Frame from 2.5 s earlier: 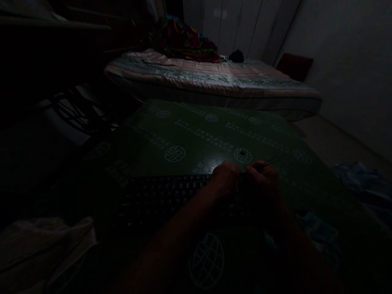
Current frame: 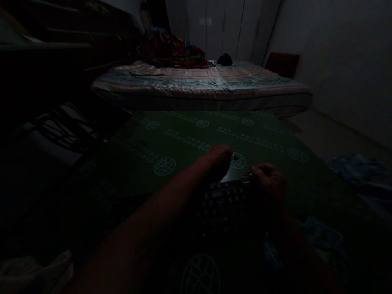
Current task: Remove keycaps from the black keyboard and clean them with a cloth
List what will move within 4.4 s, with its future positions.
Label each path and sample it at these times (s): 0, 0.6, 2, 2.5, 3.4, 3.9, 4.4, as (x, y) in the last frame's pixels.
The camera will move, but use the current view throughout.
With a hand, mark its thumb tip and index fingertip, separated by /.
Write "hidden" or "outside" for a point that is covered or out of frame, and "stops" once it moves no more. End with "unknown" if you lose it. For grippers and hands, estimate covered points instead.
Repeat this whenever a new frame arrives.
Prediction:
wire keycap puller: (250, 174) (239, 181) (241, 180) (240, 180) (244, 178) (240, 181) (241, 178)
left hand: (228, 159)/(227, 160) (225, 162)/(227, 160) (224, 192)/(226, 191) (222, 191)/(225, 192) (226, 189)/(226, 189) (228, 186)/(227, 187) (222, 179)/(221, 179)
right hand: (251, 166)/(253, 172) (235, 178)/(239, 184) (231, 180)/(235, 184) (230, 178)/(233, 183) (234, 177)/(238, 181) (237, 173)/(241, 177) (240, 170)/(244, 173)

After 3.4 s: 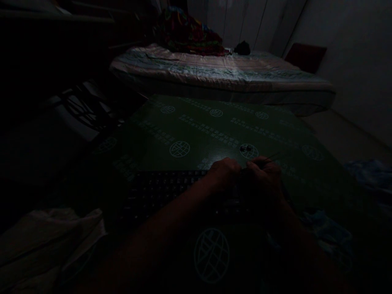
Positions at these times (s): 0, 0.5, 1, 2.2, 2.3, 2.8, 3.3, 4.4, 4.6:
wire keycap puller: (257, 165) (253, 167) (254, 165) (252, 163) (252, 163) (251, 164) (246, 166) (241, 170) (241, 170)
black keycap: hidden hidden (236, 163) hidden hidden hidden (237, 150) stops
left hand: (237, 175)/(236, 175) (239, 172)/(237, 174) (234, 165)/(233, 165) (233, 152)/(232, 151) (233, 153)/(233, 151) (233, 154)/(232, 151) (229, 154)/(227, 156) (230, 179)/(229, 178) (230, 178)/(229, 177)
right hand: (247, 163)/(250, 168) (251, 159)/(254, 164) (254, 157)/(257, 161) (252, 156)/(253, 162) (252, 157)/(254, 163) (250, 157)/(253, 163) (245, 162)/(248, 169) (237, 169)/(241, 174) (235, 170)/(239, 174)

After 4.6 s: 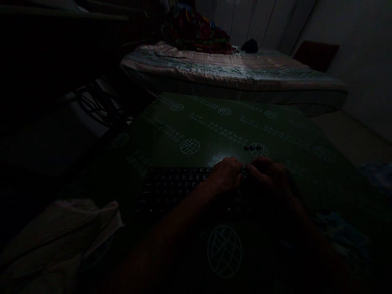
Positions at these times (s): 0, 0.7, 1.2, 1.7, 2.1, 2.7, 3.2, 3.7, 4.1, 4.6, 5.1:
wire keycap puller: (254, 167) hidden hidden hidden hidden (260, 160) (257, 161) (255, 161) (255, 162) (256, 164) (263, 160)
left hand: (241, 176)/(239, 175) (237, 173)/(239, 173) (237, 174)/(243, 174) (239, 173)/(244, 174) (238, 172)/(240, 175) (237, 174)/(242, 174) (236, 174)/(242, 174) (239, 174)/(242, 174) (242, 173)/(246, 174) (243, 171)/(243, 170) (232, 162)/(235, 159)
right hand: (248, 167)/(251, 172) (243, 166)/(247, 169) (242, 168)/(246, 172) (243, 167)/(248, 172) (240, 167)/(242, 169) (248, 162)/(252, 165) (239, 167)/(244, 171) (243, 166)/(247, 170) (245, 166)/(250, 172) (258, 157)/(260, 163) (266, 152)/(267, 158)

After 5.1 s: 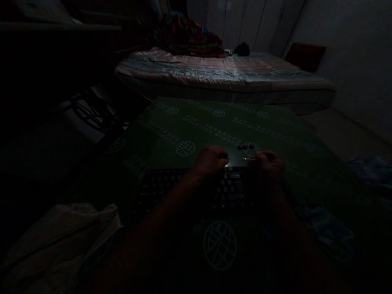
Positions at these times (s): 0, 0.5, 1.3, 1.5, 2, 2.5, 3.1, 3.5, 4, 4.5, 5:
wire keycap puller: (254, 158) (254, 157) (252, 157) (252, 158) (250, 158) (247, 159) (235, 166) (234, 167) (234, 168) (248, 163) (250, 162)
black keycap: (226, 161) (230, 152) (233, 147) stops
left hand: (225, 161)/(228, 159) (229, 153)/(231, 155) (231, 148)/(232, 149) (232, 148)/(232, 149) (232, 147)/(232, 149) (233, 148)/(232, 149) (219, 167)/(220, 167) (220, 174)/(223, 170) (225, 175)/(227, 175) (230, 172)/(231, 173) (230, 171)/(231, 171)
right hand: (256, 151)/(257, 156) (256, 149)/(256, 155) (253, 148)/(254, 156) (253, 148)/(253, 156) (251, 150)/(252, 157) (249, 152)/(249, 161) (234, 165)/(237, 171) (233, 166)/(236, 171) (232, 167)/(235, 172) (236, 163)/(239, 170) (240, 161)/(243, 166)

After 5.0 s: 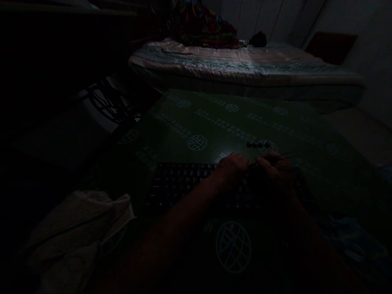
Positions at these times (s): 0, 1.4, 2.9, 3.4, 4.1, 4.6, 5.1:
wire keycap puller: (269, 160) (264, 158) (263, 159) (248, 164) hidden hidden hidden
left hand: (244, 168)/(244, 169) (242, 144)/(241, 145) (237, 144)/(236, 144) (228, 167)/(229, 161) (234, 173)/(235, 173) (235, 173)/(235, 172) (238, 172)/(239, 171)
right hand: (257, 159)/(260, 164) (264, 151)/(264, 158) (264, 152)/(264, 159) (249, 159)/(251, 166) (239, 165)/(243, 170) (239, 164)/(242, 170) unknown

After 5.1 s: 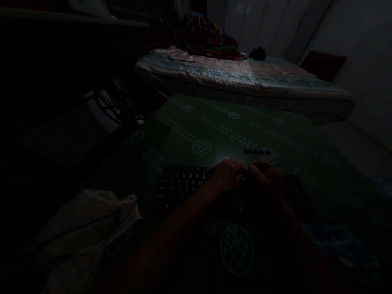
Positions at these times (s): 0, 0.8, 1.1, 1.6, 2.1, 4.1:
left hand: (242, 176)/(242, 175) (239, 175)/(237, 175) (240, 181)/(237, 182) (241, 186)/(240, 182) (239, 154)/(239, 153) (238, 151)/(239, 149)

